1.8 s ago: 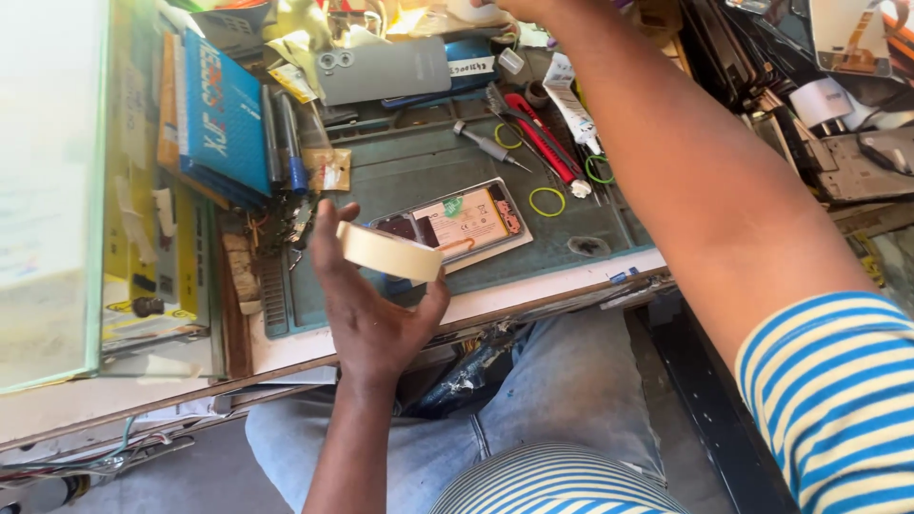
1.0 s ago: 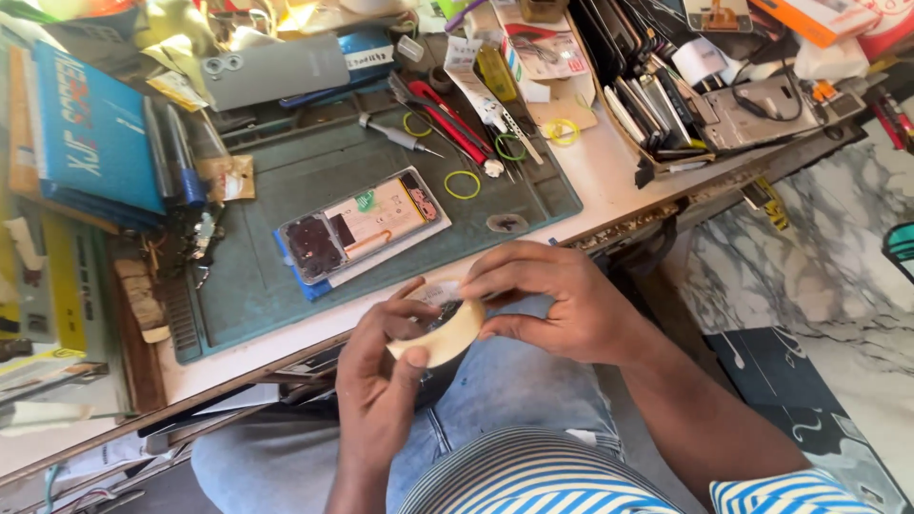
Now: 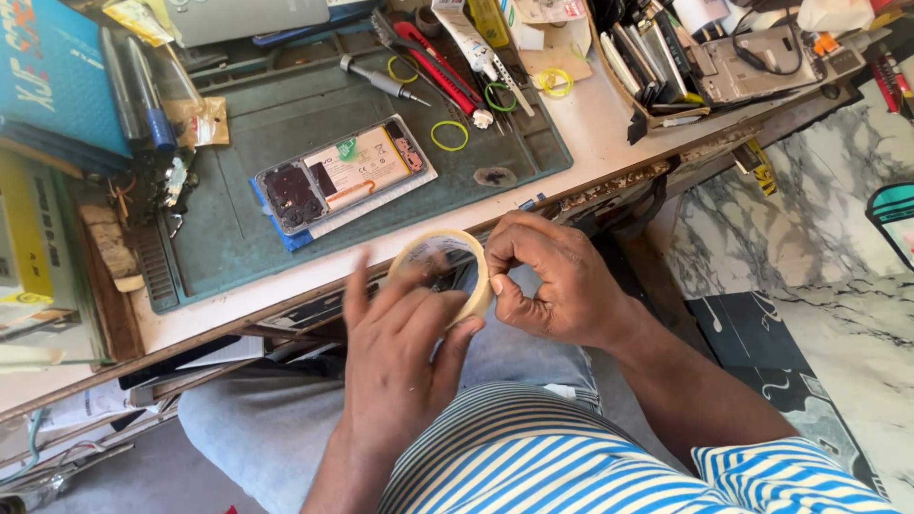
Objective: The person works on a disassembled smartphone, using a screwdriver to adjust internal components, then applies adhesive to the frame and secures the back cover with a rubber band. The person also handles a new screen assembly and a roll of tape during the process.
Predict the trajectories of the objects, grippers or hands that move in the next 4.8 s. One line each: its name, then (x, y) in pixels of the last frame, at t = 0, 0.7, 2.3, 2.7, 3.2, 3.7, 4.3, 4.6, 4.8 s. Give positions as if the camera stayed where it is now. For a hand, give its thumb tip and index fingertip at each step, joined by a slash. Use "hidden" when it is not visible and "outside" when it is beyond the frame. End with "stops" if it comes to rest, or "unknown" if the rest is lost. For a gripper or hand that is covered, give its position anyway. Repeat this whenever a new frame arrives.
small piece of masking tape: hidden hidden hidden (342, 59) (353, 94) (356, 138) (362, 141) stops
left hand: (477, 318)/(461, 304) (483, 320)/(464, 322) (349, 157)/(342, 150) (344, 155)/(344, 155) (380, 249)/(348, 157) (383, 244)/(347, 157) (375, 231)/(346, 158) stops
right hand: (496, 282)/(502, 269) (502, 328)/(509, 315) outside (398, 203)/(357, 68) (401, 201)/(365, 101) (400, 142)/(372, 141) (407, 158)/(376, 143) (410, 159)/(377, 150) (410, 162)/(379, 151)

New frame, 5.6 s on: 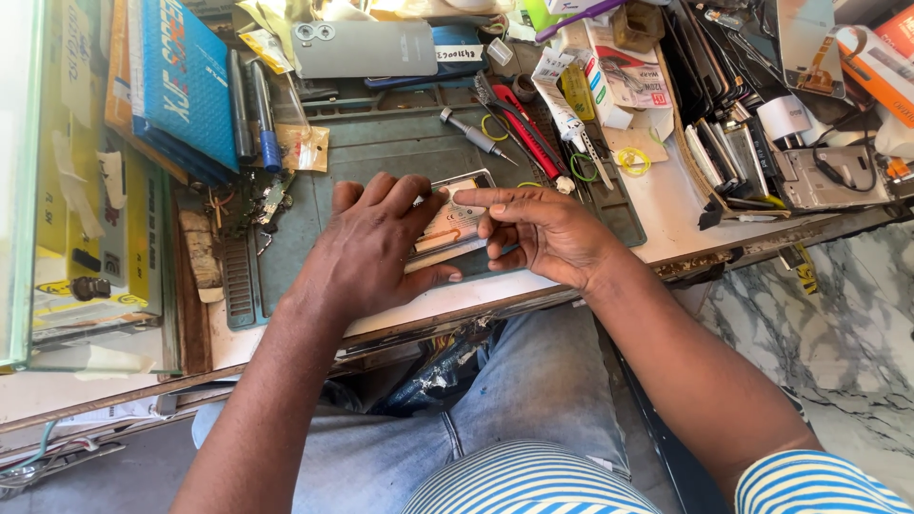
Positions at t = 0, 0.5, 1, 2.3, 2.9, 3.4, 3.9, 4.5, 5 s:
left hand: (462, 288)/(433, 195) (464, 287)/(436, 197) (457, 281)/(435, 196) (442, 265)/(438, 212) (440, 261)/(442, 195) (445, 260)/(450, 211) stops
right hand: (500, 206)/(463, 197) (490, 202)/(474, 185) (460, 205)/(460, 192) (457, 211)/(453, 200) (474, 233)/(460, 220) (463, 192)/(461, 179) (457, 187)/(466, 171) (453, 190)/(456, 173) (487, 164)/(490, 155)

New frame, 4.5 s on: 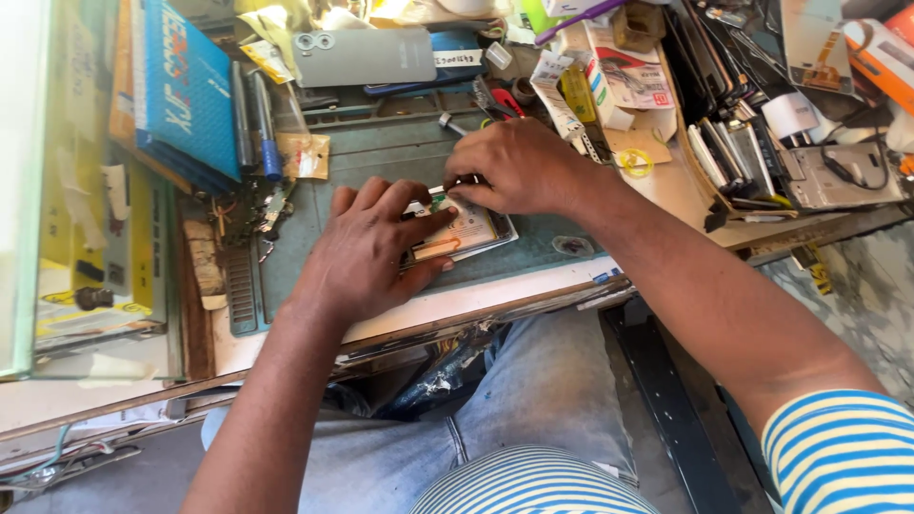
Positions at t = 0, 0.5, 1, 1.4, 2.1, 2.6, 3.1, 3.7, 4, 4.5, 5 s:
white glue tube: (557, 96) (557, 96) (557, 96) (557, 96) (557, 96) (557, 98) (557, 100) (610, 177) (555, 319) (539, 375) (538, 411)
small glue tube cap: hidden hidden hidden hidden hidden hidden hidden hidden hidden (479, 390) (457, 382)
left hand: (445, 266)/(447, 216) (444, 267)/(449, 214) (453, 272)/(432, 191) (447, 274)/(435, 202) (456, 278)/(434, 203) (442, 273)/(433, 181) (443, 267)/(433, 172) (509, 288)/(466, 190) (527, 371)/(526, 314) (499, 396)/(493, 374) (501, 396)/(472, 411)
right hand: (455, 195)/(458, 178) (489, 169)/(492, 160) (596, 322)/(573, 291) (513, 253)/(509, 224) (466, 238)/(458, 225) (397, 95)/(384, 30) (560, 90)/(582, 63) (588, 209)/(592, 175) (562, 338)/(594, 261) (580, 376)/(559, 352) (574, 418)/(547, 367)

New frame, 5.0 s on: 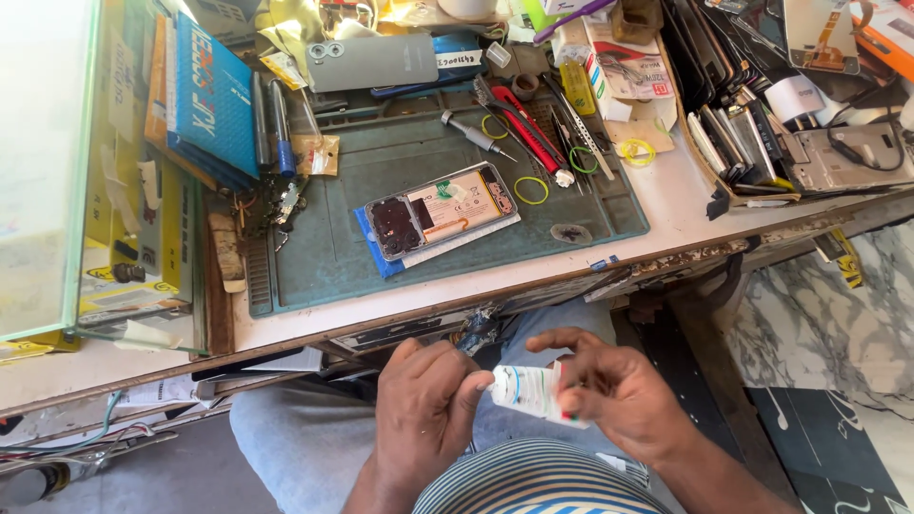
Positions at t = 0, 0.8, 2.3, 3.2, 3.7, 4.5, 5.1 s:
white glue tube: (536, 393) (525, 324) (397, 150) (420, 141) (446, 133) (491, 121) (519, 115)
small glue tube cap: (458, 364) (424, 350) hidden hidden hidden hidden hidden
left hand: (495, 375)/(470, 390) (406, 329)/(421, 338) (429, 269)/(358, 206) (427, 267)/(364, 212) (428, 268)/(364, 212) (423, 269)/(364, 213) (421, 271)/(361, 214)
right hand: (572, 400)/(549, 353) (534, 326)/(528, 312) (393, 152)/(405, 157) (416, 147)/(424, 148) (441, 139)/(447, 141) (485, 125)/(489, 126) (513, 118)/(520, 120)

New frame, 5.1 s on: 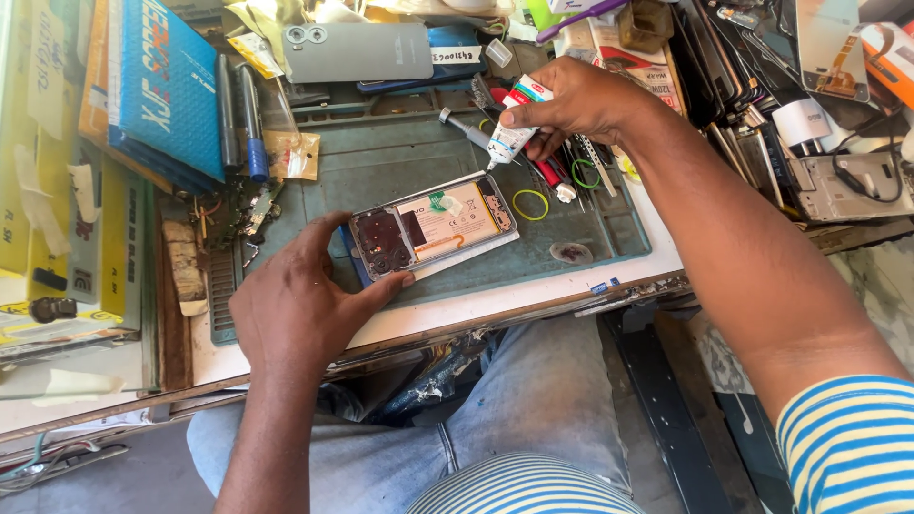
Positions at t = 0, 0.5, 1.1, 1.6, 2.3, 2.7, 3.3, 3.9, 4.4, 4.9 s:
white glue tube: (517, 120) (546, 146) (564, 168) (578, 195) (588, 245) (583, 244) (571, 253) (551, 266) (527, 283) (524, 290)
left hand: (407, 287)/(340, 221) (407, 285)/(344, 222) (410, 282)/(344, 217) (410, 284)/(343, 219) (422, 293)/(344, 246) (413, 304)/(347, 245) (416, 304)/(351, 251) (418, 301)/(351, 249) (421, 305)/(352, 246) (421, 312)/(353, 241)
right hand: (508, 121)/(515, 123) (539, 145)/(543, 153) (553, 164)/(557, 169) (569, 189)/(577, 192) (584, 239)/(587, 235) (576, 240)/(577, 234) (562, 248)/(572, 241) (543, 262)/(556, 252) (519, 283)/(529, 267) (514, 289)/(523, 272)

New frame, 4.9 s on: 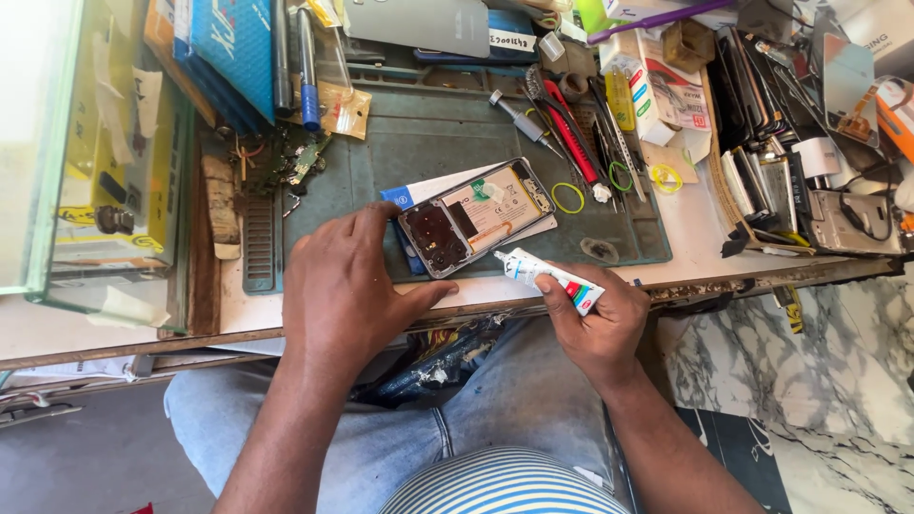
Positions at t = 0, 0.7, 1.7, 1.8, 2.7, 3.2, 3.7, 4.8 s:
white glue tube: (551, 281) (526, 293) (500, 296) (497, 295) (470, 205) (462, 208) (466, 220) (479, 242)
right hand: (542, 279)/(552, 264) (514, 293)/(527, 275) (489, 300)/(499, 279) (486, 298)/(497, 276) (462, 208)/(470, 200) (451, 209)/(459, 199) (454, 222)/(465, 215) (469, 244)/(478, 236)

